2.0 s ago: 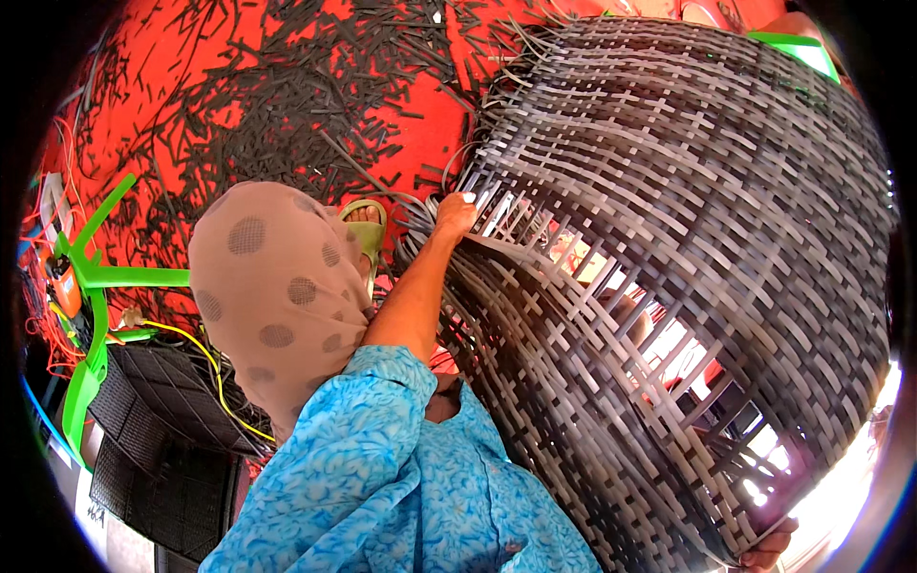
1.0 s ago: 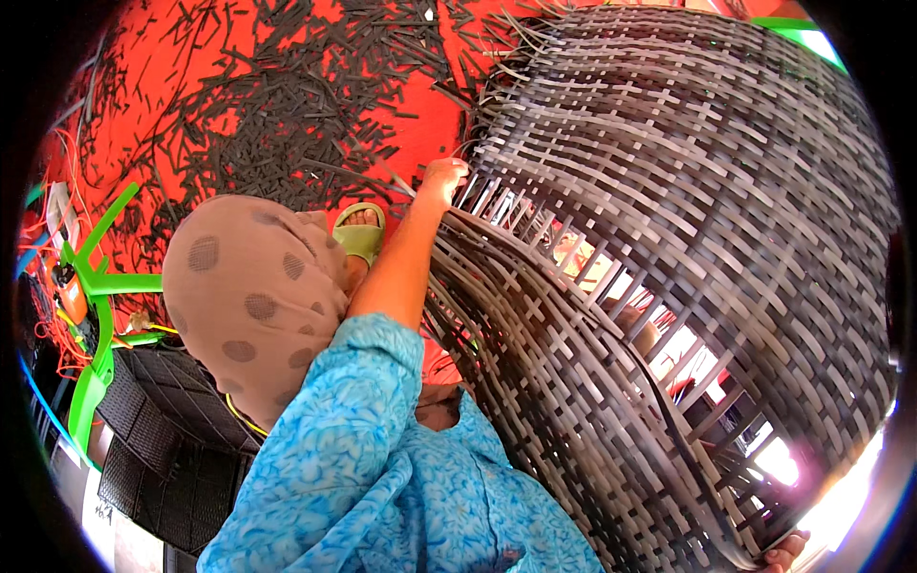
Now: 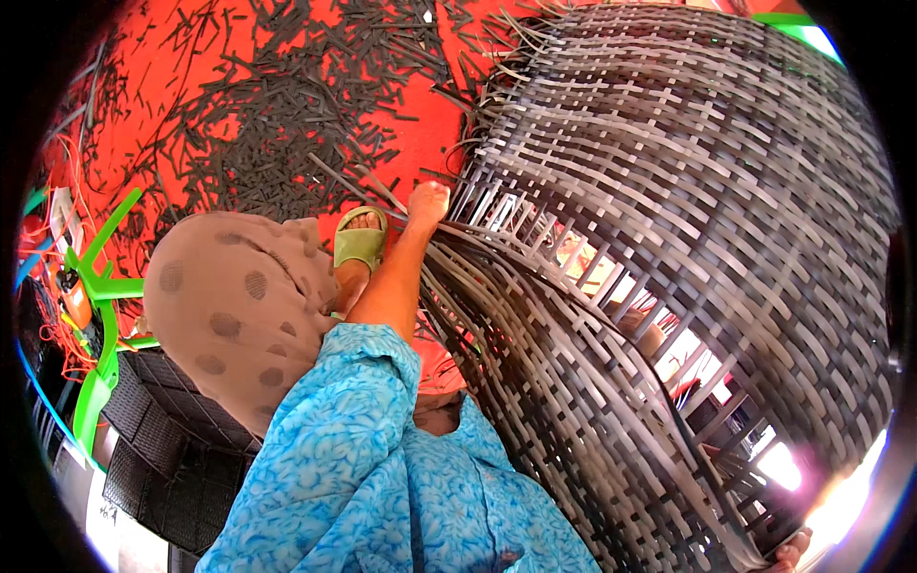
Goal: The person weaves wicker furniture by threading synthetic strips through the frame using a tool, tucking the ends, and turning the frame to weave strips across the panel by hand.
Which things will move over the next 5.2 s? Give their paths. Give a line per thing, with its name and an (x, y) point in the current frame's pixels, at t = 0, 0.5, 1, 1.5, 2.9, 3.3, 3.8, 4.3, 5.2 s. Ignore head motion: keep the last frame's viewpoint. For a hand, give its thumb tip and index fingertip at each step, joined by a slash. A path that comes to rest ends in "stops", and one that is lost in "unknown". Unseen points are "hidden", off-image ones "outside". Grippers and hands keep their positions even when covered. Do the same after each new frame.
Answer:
woven wicker furniture panel: (645, 275) (714, 344) (808, 552) (801, 558) (815, 529) (815, 538) (812, 543) (817, 535) (818, 532)
metal weaving tool with pink ribbon: hidden outside hidden (792, 550) (806, 524) (807, 534) (806, 533) (805, 536) (810, 529)
dark brown wicker strip: (638, 358) (680, 433) outside hidden hidden hidden hidden hidden hidden
light grey wicker strip: hidden (671, 444) (756, 498) (830, 405) (829, 397) (819, 406) (793, 421) (761, 446) (761, 446)
left hand: (449, 181)/(442, 191) (476, 139)/(470, 135) outside/(783, 568) unknown

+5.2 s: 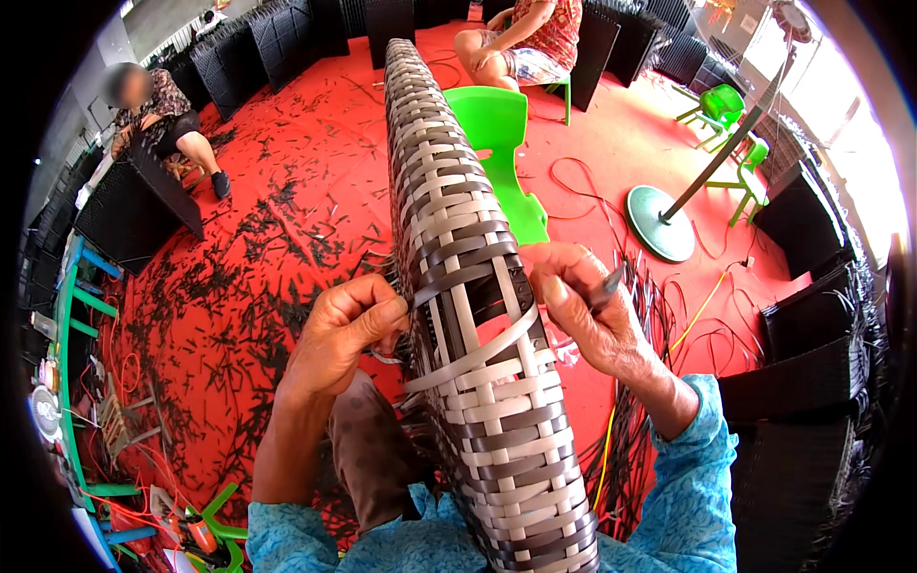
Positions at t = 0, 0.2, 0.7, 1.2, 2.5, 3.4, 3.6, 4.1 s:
woven wicker furniture panel: (473, 308) (466, 312) (463, 313) (451, 319) (308, 379) (308, 379) (308, 379) (392, 428)
metal weaving tool with pink ribbon: (605, 291) (585, 289) (593, 292) (597, 290) (552, 154) (713, 122) (749, 105) (555, 210)
dark brown wicker strip: (447, 282) (444, 284) (442, 285) (431, 285) (172, 342) (499, 311) (616, 366) (441, 333)
left hand: (397, 297)/(391, 318) (391, 297)/(385, 319) (387, 299)/(374, 318) (377, 283)/(366, 303) (110, 342)/(106, 324) (471, 490)/(492, 478) (458, 468)/(463, 407) (400, 373)/(408, 363)
right hand: (545, 289)/(521, 261) (531, 286)/(509, 256) (531, 286)/(520, 247) (533, 284)/(519, 252) (496, 152)/(485, 185) unknown

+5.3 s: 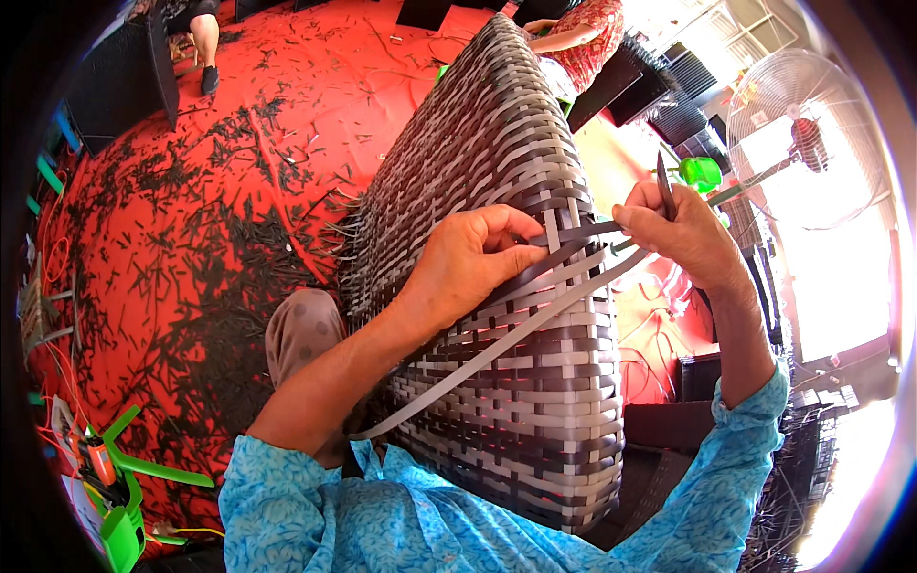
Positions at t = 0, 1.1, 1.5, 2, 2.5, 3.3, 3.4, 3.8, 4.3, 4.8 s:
woven wicker furniture panel: (494, 294) (433, 301) (439, 314) (445, 325) (453, 294) (438, 290) (453, 296) (477, 304) (479, 282) (509, 265)
metal weaving tool with pink ribbon: (665, 193) (507, 161) (484, 202) (476, 224) (631, 249) (655, 278) (672, 302) (675, 314) (661, 193) (644, 204)
dark brown wicker strip: (585, 232) (477, 289) (478, 296) (488, 298) (420, 244) (367, 344) (379, 342) (582, 304) (414, 240) (430, 241)
left hand: (533, 250)/(533, 234) (468, 254)/(482, 260) (465, 254)/(493, 249) (477, 249)/(495, 250) (353, 234)/(362, 238) (232, 309)/(235, 302) (343, 299)/(346, 292) (458, 297)/(453, 288) (320, 235)/(314, 237) (323, 244)/(320, 240)
right hand: (620, 206)/(638, 234) (485, 217)/(488, 196) (501, 213)/(488, 197) (498, 234)/(481, 212) (577, 268)/(574, 246) (592, 280)/(568, 256) (608, 332)/(589, 299) (607, 325)/(613, 300) (588, 214)/(585, 198) (586, 225)/(587, 206)

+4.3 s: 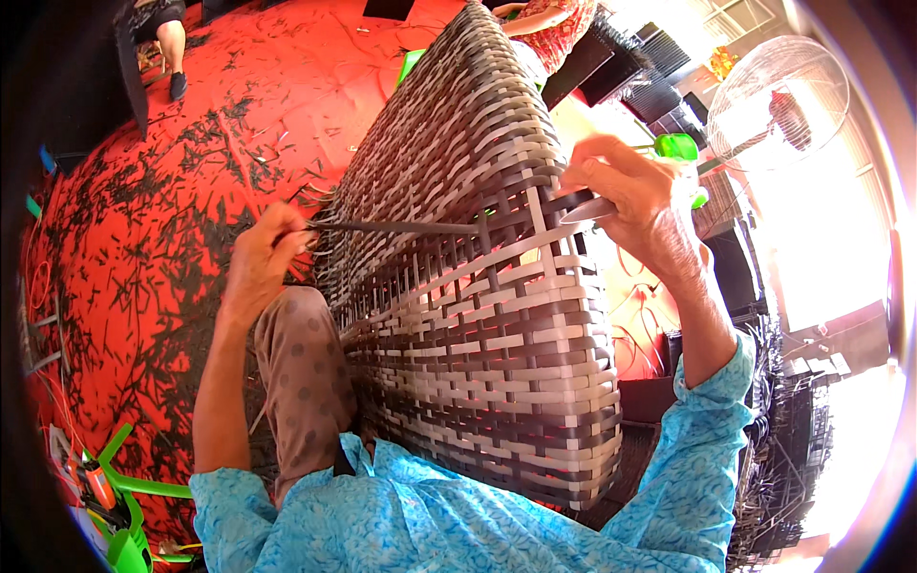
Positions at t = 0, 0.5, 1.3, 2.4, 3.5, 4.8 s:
woven wicker furniture panel: (473, 265) (500, 248) (477, 244) (474, 262) (612, 242) (658, 263)
metal weaving tool with pink ribbon: (652, 169) (633, 181) (611, 170) (643, 198) (697, 260) (697, 243)
dark brown wicker strip: (401, 226) (416, 228) (507, 191) (505, 198) hidden hidden
light grey wicker strip: (502, 258) (502, 258) (502, 258) (475, 242) (211, 324) (697, 182)
left hand: (301, 229)/(296, 231) (304, 239)/(301, 234) (480, 216)/(469, 204) (393, 271)/(395, 280) unknown
right hand: (579, 193)/(576, 176) (576, 204)/(575, 185) (555, 183)/(546, 156) (603, 185)/(580, 176) (690, 244)/(668, 233) (736, 222)/(731, 206)

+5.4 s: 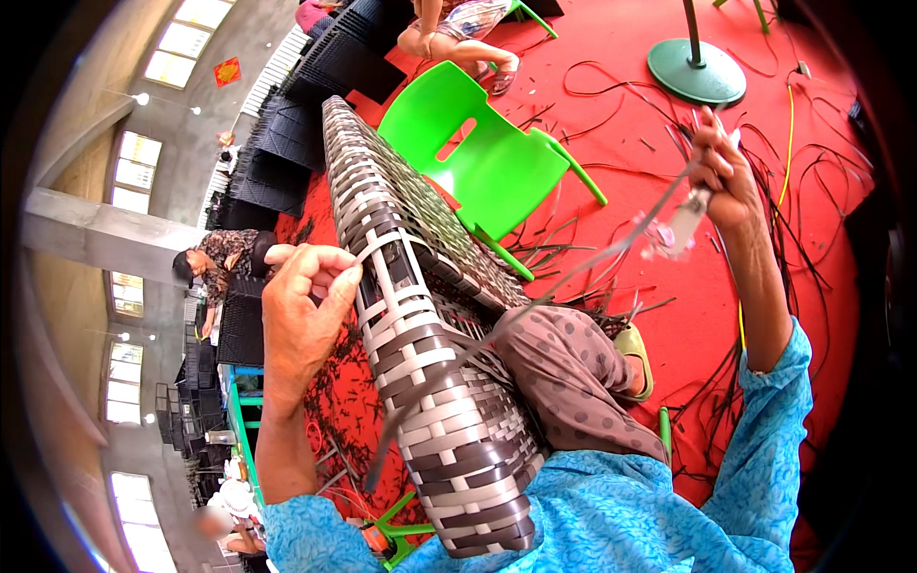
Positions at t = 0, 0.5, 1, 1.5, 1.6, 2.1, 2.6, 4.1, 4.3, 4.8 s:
woven wicker furniture panel: (423, 294) (391, 329) (388, 340) (367, 365) (369, 366) (377, 364) (375, 369) (399, 403) (403, 402) (406, 404)
metal weaving tool with pink ribbon: (698, 193) (745, 237) (341, 238) (325, 267) (323, 268) (333, 269) (332, 285) (316, 349) (317, 348) (324, 359)
light grey wicker strip: (552, 294) (513, 502) (394, 487) (372, 435) (375, 437) (377, 425) (362, 414) (382, 405) (387, 411) (406, 407)
left hand: (357, 269)/(351, 262) (313, 335)/(325, 328) (336, 338)/(335, 313) (329, 366)/(321, 349) (328, 360)/(320, 344) (332, 346)/(327, 328) (328, 349)/(327, 330) (354, 371)/(371, 351) (356, 368)/(372, 359) (376, 374)/(382, 378)
right hand: (721, 123)/(704, 106) (746, 164)/(741, 160) (333, 277)/(370, 271) (329, 306)/(359, 297) (328, 306)/(360, 297) (335, 306)/(367, 299) (335, 321)/(366, 313) (328, 362)/(328, 360) (337, 369)/(340, 361) (337, 380)/(340, 362)

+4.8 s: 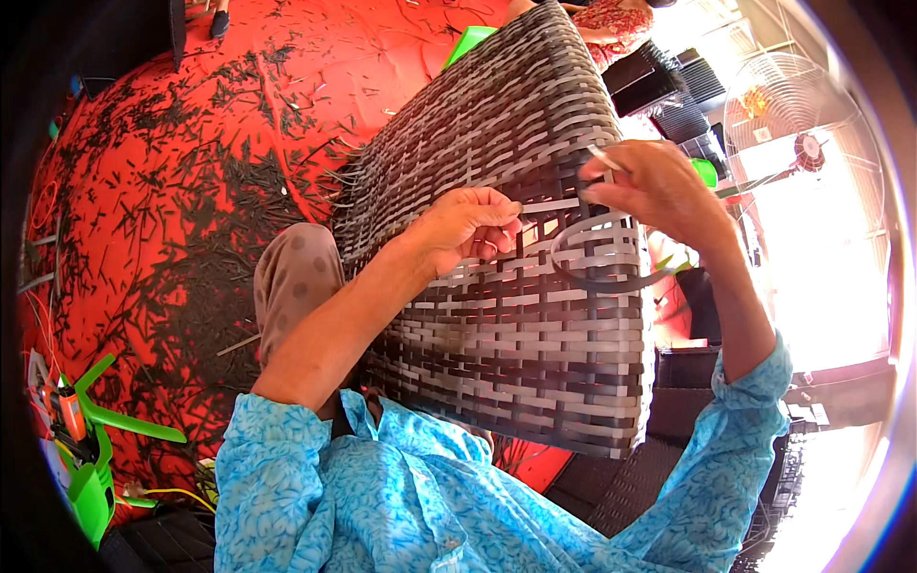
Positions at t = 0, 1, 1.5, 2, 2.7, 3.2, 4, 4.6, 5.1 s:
woven wicker furniture panel: (502, 265) (499, 277) (498, 264) (492, 275) (492, 278) (516, 236) (516, 236) (516, 227) (517, 225)
metal weaving tool with pink ribbon: (608, 160) (539, 187) (529, 172) (484, 216) (496, 221) (761, 174) (735, 211) (708, 216) (712, 219)
light grey wicker strip: (587, 284) (573, 277) (565, 276) (484, 235) (500, 253) (467, 225) (391, 264) (632, 196) (661, 181)
left hand: (512, 202)/(507, 211) (520, 221)/(530, 229) (470, 233)/(467, 242) (449, 224)/(459, 229) (475, 233)/(486, 238) (426, 217)/(422, 225) (126, 354)/(129, 361) (560, 202)/(565, 189) (644, 184)/(654, 170)
right hand: (600, 193)/(618, 189) (551, 218)/(571, 209) (519, 189)/(541, 184) (486, 220)/(510, 214) (489, 228)/(507, 214) (833, 86)/(788, 41) (698, 199)/(701, 193) (673, 200)/(669, 197) (681, 203)/(685, 184)

